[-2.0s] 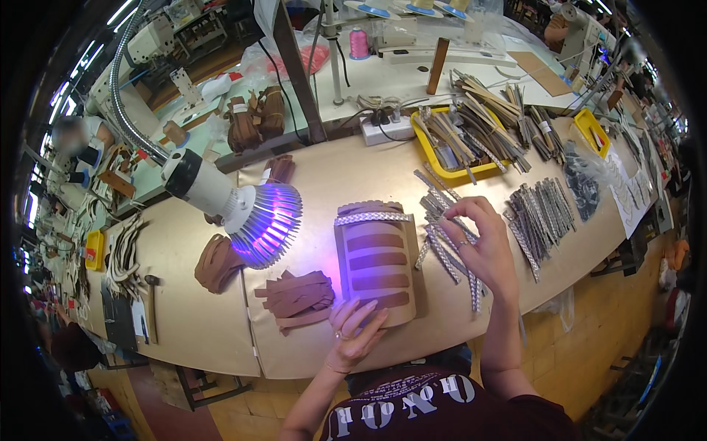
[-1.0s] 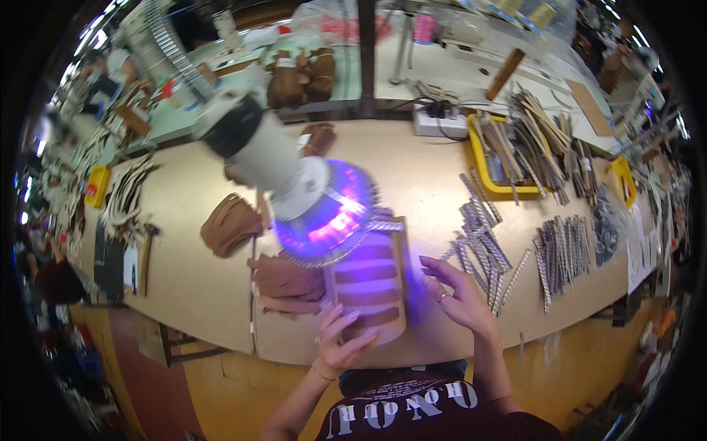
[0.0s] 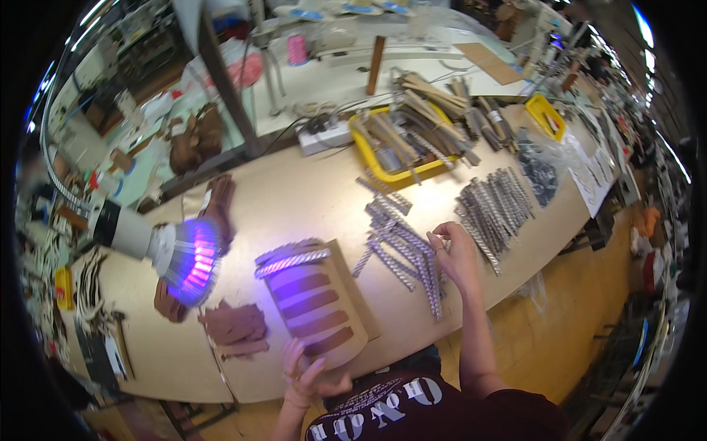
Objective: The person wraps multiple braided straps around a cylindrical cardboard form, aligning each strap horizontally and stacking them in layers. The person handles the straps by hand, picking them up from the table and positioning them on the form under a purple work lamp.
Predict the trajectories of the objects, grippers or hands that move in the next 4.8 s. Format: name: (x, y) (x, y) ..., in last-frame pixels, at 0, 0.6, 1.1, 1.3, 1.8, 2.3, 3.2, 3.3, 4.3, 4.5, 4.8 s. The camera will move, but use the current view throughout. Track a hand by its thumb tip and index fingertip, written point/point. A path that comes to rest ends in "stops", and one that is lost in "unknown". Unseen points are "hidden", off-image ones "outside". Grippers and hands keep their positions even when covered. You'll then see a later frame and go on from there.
silver braided strap: (443, 268) (448, 253) (385, 265) (324, 306) (276, 293) (245, 295) (216, 306) (221, 305) (213, 317) stops
left hand: (345, 372)/(321, 363) (269, 373)/(262, 366) (306, 319)/(307, 304) (297, 298)/(291, 266) (288, 297)/(280, 269) (299, 308)/(289, 297) (289, 305)/(284, 294) (293, 308)/(288, 297) (318, 317)/(300, 297) (313, 316)/(296, 296) (308, 312)/(290, 291)
right hand: (434, 235)/(441, 233) (445, 254)/(451, 253) (391, 285)/(411, 277) (345, 329)/(372, 301) (324, 304)/(344, 285) (321, 292)/(316, 282) (312, 266)/(324, 261) (311, 273)/(325, 267) (297, 281)/(314, 276) (299, 281)/(315, 276) (302, 279)/(318, 272)

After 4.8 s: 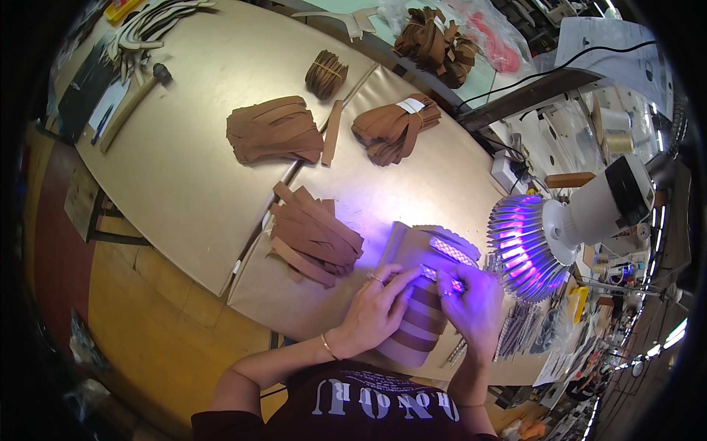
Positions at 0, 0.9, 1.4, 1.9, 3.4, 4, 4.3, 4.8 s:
silver braided strap: (443, 279) (435, 285) (434, 281) (423, 277) (415, 252) (454, 255) (447, 252) (447, 252)
brown backing strip: hidden hidden hidden (419, 281) (413, 257) hidden hidden hidden
left hand: (408, 294)/(417, 267) (388, 291)/(405, 270) (383, 286)/(400, 266) (377, 284)/(393, 261) (357, 257)/(362, 232) (428, 285)/(441, 238) (429, 291)/(440, 241) (404, 316)/(414, 289)
right hand: (442, 272)/(453, 277) (453, 284)/(459, 289) (457, 289)/(451, 297) (448, 285)/(438, 295) (451, 265)/(441, 278) (470, 259)/(458, 271) (485, 279)/(474, 286) (459, 329)/(460, 335)

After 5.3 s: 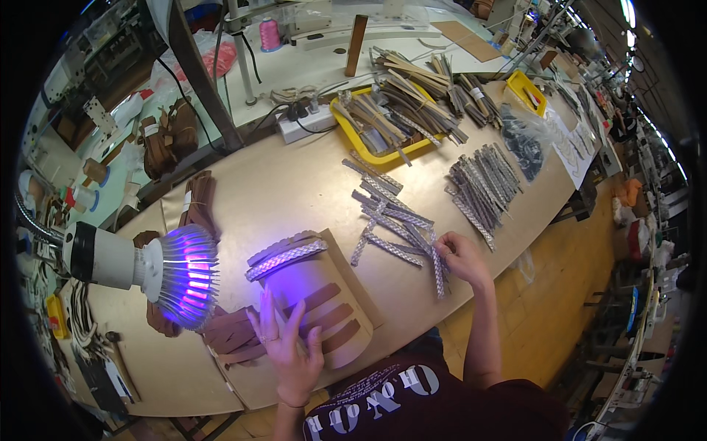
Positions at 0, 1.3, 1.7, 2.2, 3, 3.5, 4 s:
silver braided strap: (437, 266) (556, 316) (326, 281) (213, 344) (152, 382) (158, 372) (176, 365)
left hand: (314, 329)/(304, 304) (389, 325)/(399, 307) (323, 307)/(313, 280) (315, 295)/(270, 261) (312, 313)/(302, 304) (296, 318)/(285, 300) (296, 322)/(281, 302)
right hand: (435, 246)/(440, 248) (446, 234)/(447, 234) (348, 225)/(341, 229) (288, 278)/(294, 270) (319, 301)/(315, 281) (314, 306)/(315, 288) (312, 306)/(316, 290)

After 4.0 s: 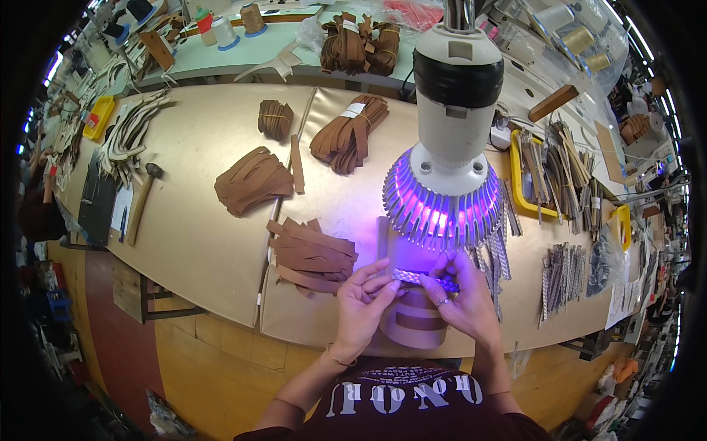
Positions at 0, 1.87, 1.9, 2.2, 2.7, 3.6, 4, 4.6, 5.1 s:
silver braided strap: (424, 280) (435, 280) (434, 280) (438, 278) (439, 275) (439, 275) (433, 275) (429, 275) (436, 245)
left hand: (394, 284)/(387, 258) (395, 298)/(403, 285) (395, 298)/(403, 285) (392, 293)/(400, 280) (398, 300)/(412, 282) (404, 302)/(416, 280) (399, 303)/(413, 282) (401, 308)/(413, 285) (396, 282)/(401, 258)
right hand: (424, 280)/(438, 269) (446, 278)/(463, 289) (447, 278)/(463, 290) (460, 273)/(463, 286) (460, 266)/(462, 285) (459, 269)/(460, 280) (449, 267)/(450, 277) (443, 266)/(446, 274) (462, 241)/(466, 255)

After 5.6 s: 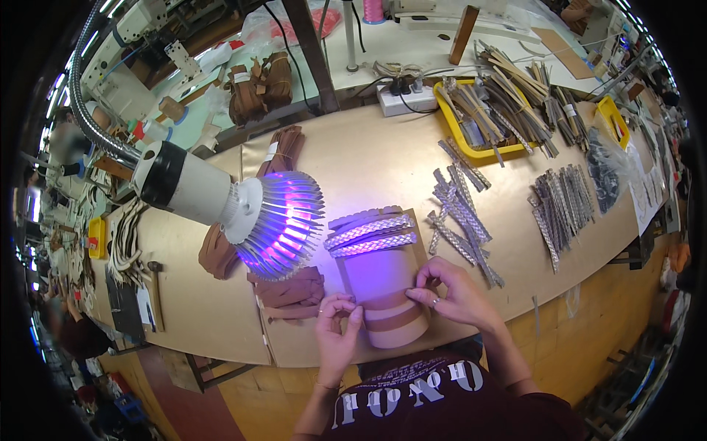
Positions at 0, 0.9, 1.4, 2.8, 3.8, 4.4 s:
silver braided strap: (477, 257) (470, 247) (478, 263) (497, 260) (384, 266) (374, 258)
brown backing strip: (384, 301) (378, 268) stops
left hand: (358, 310)/(353, 306) (313, 294)/(308, 287) (450, 356)/(465, 337) (476, 291)/(478, 256) (387, 309)/(379, 300) (353, 277)/(353, 267)
right hand: (410, 293)/(420, 285) (467, 270)/(484, 255) (482, 298)/(495, 274) (519, 274)/(518, 275) (382, 243)/(371, 245) (378, 262)/(375, 243)

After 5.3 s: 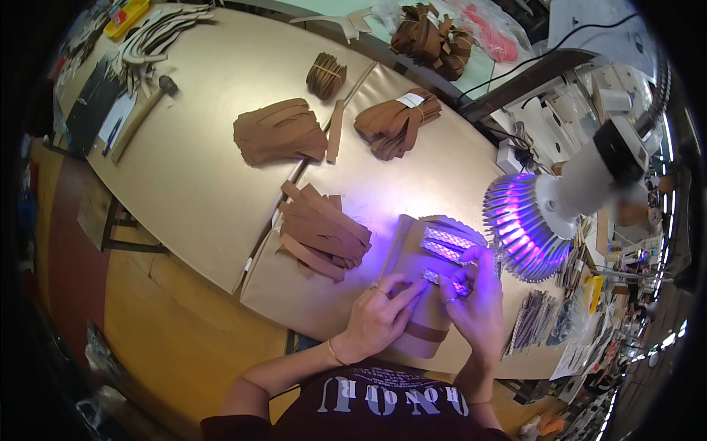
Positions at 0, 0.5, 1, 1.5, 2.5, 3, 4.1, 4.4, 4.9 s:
silver braided strap: (446, 282) (451, 280) (449, 280) (450, 282) (443, 282) (441, 280) (427, 277) (423, 278) (424, 283)
left hand: (411, 299)/(421, 281) (416, 298)/(425, 280) (413, 294)/(423, 270) (402, 292)/(416, 270) (418, 314)/(433, 280) (415, 315)/(430, 285) (408, 309)/(425, 284) (406, 312)/(424, 285) (400, 316)/(423, 287)
right hand: (446, 282)/(463, 262) (450, 277)/(469, 257) (447, 277)/(464, 266) (455, 282)/(467, 283) (459, 287)/(463, 293) (464, 282)/(463, 292) (445, 284)/(439, 290) (441, 284)/(434, 287) (439, 294)/(443, 291)

